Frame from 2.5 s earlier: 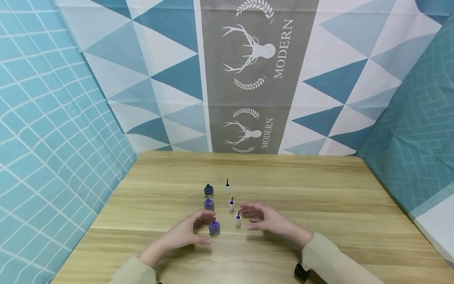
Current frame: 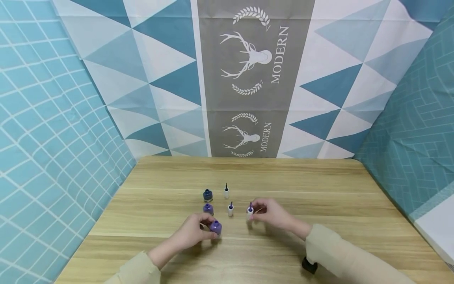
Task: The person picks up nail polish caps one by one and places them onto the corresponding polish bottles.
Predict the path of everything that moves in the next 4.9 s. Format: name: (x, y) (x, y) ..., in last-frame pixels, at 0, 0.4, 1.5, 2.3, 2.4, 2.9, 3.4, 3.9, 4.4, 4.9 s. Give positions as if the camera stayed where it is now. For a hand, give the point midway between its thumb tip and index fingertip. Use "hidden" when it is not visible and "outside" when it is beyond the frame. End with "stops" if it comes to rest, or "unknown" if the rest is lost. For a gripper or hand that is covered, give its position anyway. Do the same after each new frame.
purple nail polish bottle: (216, 228) (218, 222) (229, 205) (238, 199) (241, 200) (248, 203) (247, 209) (247, 211) stops
white brush cap with purple brush: (250, 212) (261, 205) (283, 191) (288, 184) (288, 183) (284, 184) (279, 191) (277, 197) stops
left hand: (213, 233) (214, 228) (226, 208) (235, 203) (237, 203) (244, 207) (245, 212) (245, 215) stops
right hand: (245, 218) (256, 209) (278, 195) (287, 187) (286, 186) (283, 187) (276, 194) (272, 199) stops

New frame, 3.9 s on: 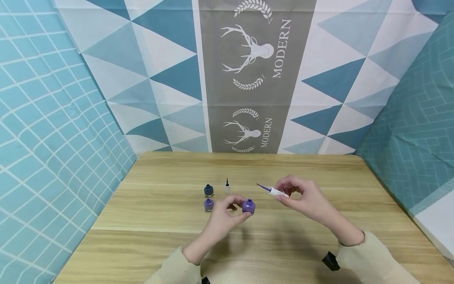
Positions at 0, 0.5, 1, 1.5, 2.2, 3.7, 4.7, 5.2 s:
purple nail polish bottle: (248, 207) (249, 208) (250, 208) (249, 208) (251, 209) (255, 211) stops
white brush cap with purple brush: (279, 193) (279, 194) (279, 193) (277, 192) (275, 195) (271, 199) (266, 201) (265, 199)
left hand: (246, 210) (247, 211) (247, 212) (247, 211) (249, 212) (253, 214) stops
right hand: (273, 195) (273, 196) (272, 196) (270, 195) (268, 199) (265, 203) (260, 206) (258, 205)

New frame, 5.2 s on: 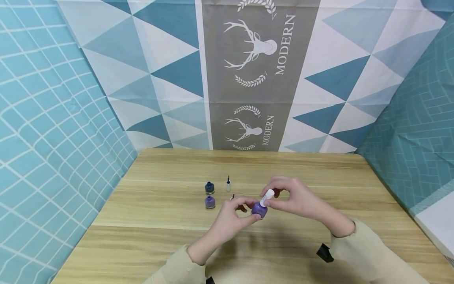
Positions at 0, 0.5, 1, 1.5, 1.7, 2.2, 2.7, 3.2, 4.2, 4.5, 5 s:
right hand: (260, 203) (259, 200) (259, 199) (263, 196) (263, 196) (259, 184) (258, 190) (259, 192) (257, 189) (257, 189) (257, 193)

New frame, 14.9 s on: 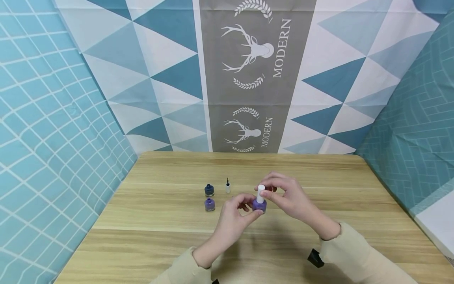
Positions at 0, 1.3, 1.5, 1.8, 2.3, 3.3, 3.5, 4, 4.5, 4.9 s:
purple nail polish bottle: (260, 206) (271, 199) (274, 197) (279, 191) (285, 183) (290, 180) (290, 180) (289, 184) (290, 188) (289, 188)
white brush cap with purple brush: (260, 193) (274, 188) (277, 185) (283, 180) (289, 172) (295, 170) (293, 171) (292, 175) (292, 179) (292, 179)
left hand: (257, 207) (242, 197) (236, 196) (222, 195) (209, 198) (201, 201) (202, 202) (203, 203) (204, 205) (205, 207)
right hand: (255, 194) (268, 187) (272, 184) (277, 178) (285, 171) (291, 167) (290, 168) (289, 173) (289, 176) (288, 177)

